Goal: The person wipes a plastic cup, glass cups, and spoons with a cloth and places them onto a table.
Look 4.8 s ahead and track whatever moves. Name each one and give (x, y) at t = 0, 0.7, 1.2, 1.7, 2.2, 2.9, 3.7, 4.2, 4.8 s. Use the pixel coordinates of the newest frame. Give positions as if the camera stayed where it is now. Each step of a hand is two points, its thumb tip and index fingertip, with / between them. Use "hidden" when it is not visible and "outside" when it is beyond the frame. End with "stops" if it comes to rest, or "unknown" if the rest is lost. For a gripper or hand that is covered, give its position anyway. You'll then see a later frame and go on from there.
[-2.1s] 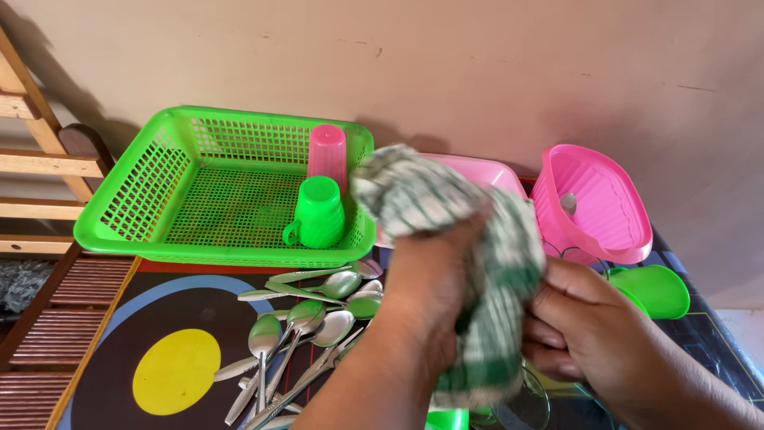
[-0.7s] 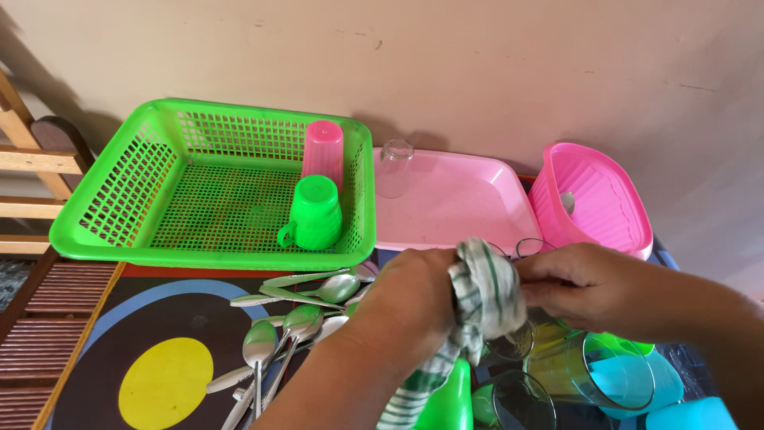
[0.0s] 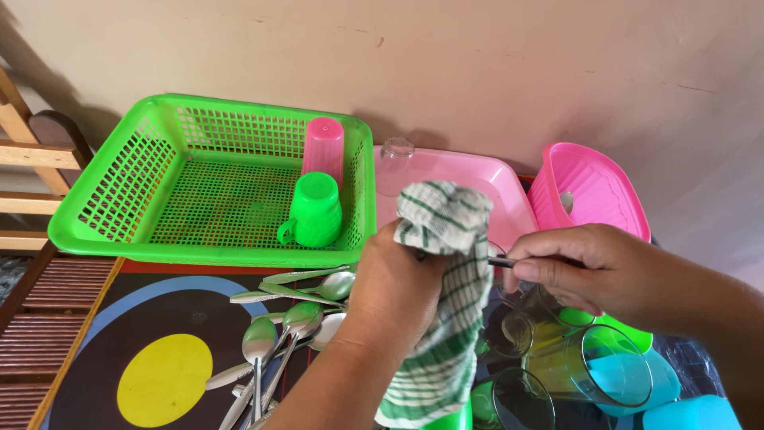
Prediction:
green and white checked cloth: (451, 293) (430, 224) (443, 253) (462, 263) (472, 282) (466, 304) (477, 245) (487, 245) (478, 243)
metal spoon: (498, 262) (465, 265) (468, 267) hidden hidden (515, 280) hidden hidden hidden
left hand: (451, 246)/(449, 236) (426, 193)/(416, 179) (431, 196)/(422, 181) (446, 213)/(446, 216) (466, 228)/(474, 243) (464, 278)/(446, 272) (473, 220)/(468, 208) (481, 200)/(474, 186) (461, 218)/(447, 195)
right hand: (521, 270)/(513, 287) (482, 282)/(481, 311) (484, 281)/(478, 307) (483, 287)/(478, 313) (492, 291)/(486, 320) (556, 288)/(534, 294) (500, 290)/(488, 300) (505, 273)/(506, 297) (499, 277)/(498, 304)

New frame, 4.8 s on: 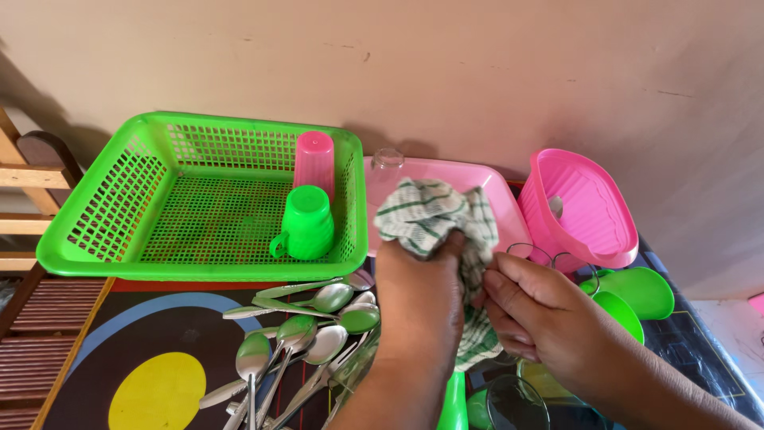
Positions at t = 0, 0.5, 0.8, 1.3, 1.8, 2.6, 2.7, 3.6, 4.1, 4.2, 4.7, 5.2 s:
green and white checked cloth: (466, 245) (473, 246) (455, 213) (476, 215) (490, 220) (432, 184) (444, 180) (451, 226) (457, 223) (481, 230) (484, 256) (476, 249)
metal spoon: hidden hidden hidden (528, 215) (546, 208) (469, 253) (490, 249) (479, 254) (484, 255) (488, 251) (510, 227) (516, 223)
left hand: (448, 221)/(434, 198) (470, 207)/(442, 178) (428, 168)/(451, 162) (468, 155)/(518, 167) (475, 170)/(524, 176) (432, 139)/(422, 127) (452, 159)/(436, 151) (446, 176)/(435, 166) (467, 185)/(437, 157) (483, 202)/(450, 164) (471, 196)/(507, 204) (457, 175)/(502, 192)
right hand: (487, 279)/(487, 305) (493, 281)/(492, 299) (509, 262)/(500, 293) (577, 284)/(602, 302) (581, 272)/(620, 298) (510, 277)/(499, 316) (515, 272)/(507, 308) (508, 278)/(504, 303) (506, 270)/(499, 297) (507, 274)/(498, 299) (557, 297)/(580, 292) (578, 287)/(601, 292)

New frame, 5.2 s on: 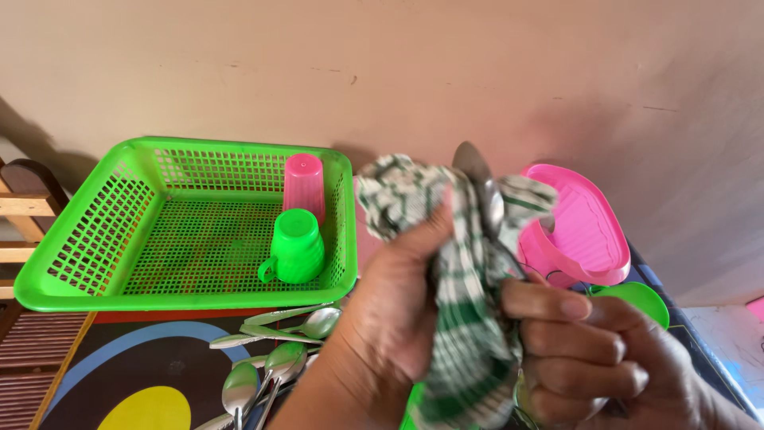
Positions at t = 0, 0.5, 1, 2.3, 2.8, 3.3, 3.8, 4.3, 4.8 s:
green and white checked cloth: (463, 269) (438, 233) (421, 244) (450, 308) (433, 307) (464, 324) (480, 236) (420, 263) (406, 255)
metal spoon: (501, 244) (478, 280) (458, 271) hidden (489, 267) hidden hidden hidden hidden
left hand: (442, 195)/(487, 211) (433, 157)/(476, 192) (429, 203)/(407, 195) (433, 285)/(436, 274) (452, 287)/(447, 258) (430, 287)/(438, 251) (439, 216)/(418, 160) (388, 170)/(454, 149) (377, 154)/(411, 153)
right hand: (565, 309)/(587, 314) (512, 298)/(535, 335) (483, 300)/(488, 325) (531, 303)/(532, 315) (522, 291)/(520, 305) (528, 310)/(522, 317) (516, 294)/(543, 319) (517, 315)/(540, 349) (493, 313)/(492, 357)

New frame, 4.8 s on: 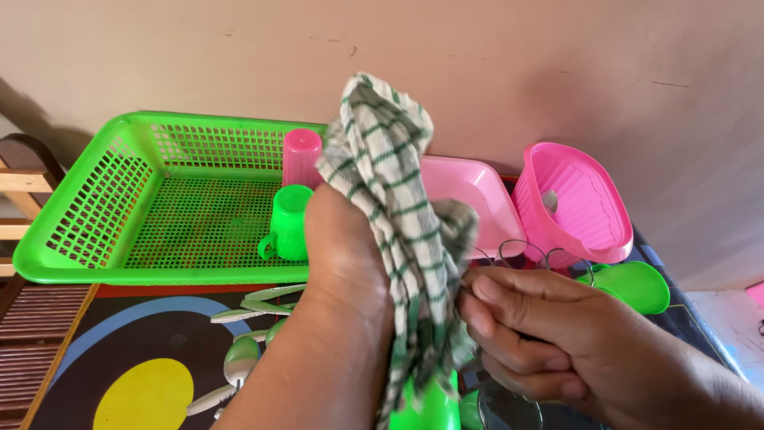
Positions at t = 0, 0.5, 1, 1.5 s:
green and white checked cloth: (406, 233) (460, 233) (433, 246) (434, 289)
left hand: (377, 129)/(411, 128) (408, 188)/(408, 147) (420, 205)/(416, 178) (423, 237)/(442, 204)
right hand: (493, 291)/(492, 335) (495, 300)/(493, 316) (473, 287)/(476, 322) (491, 300)/(493, 317)

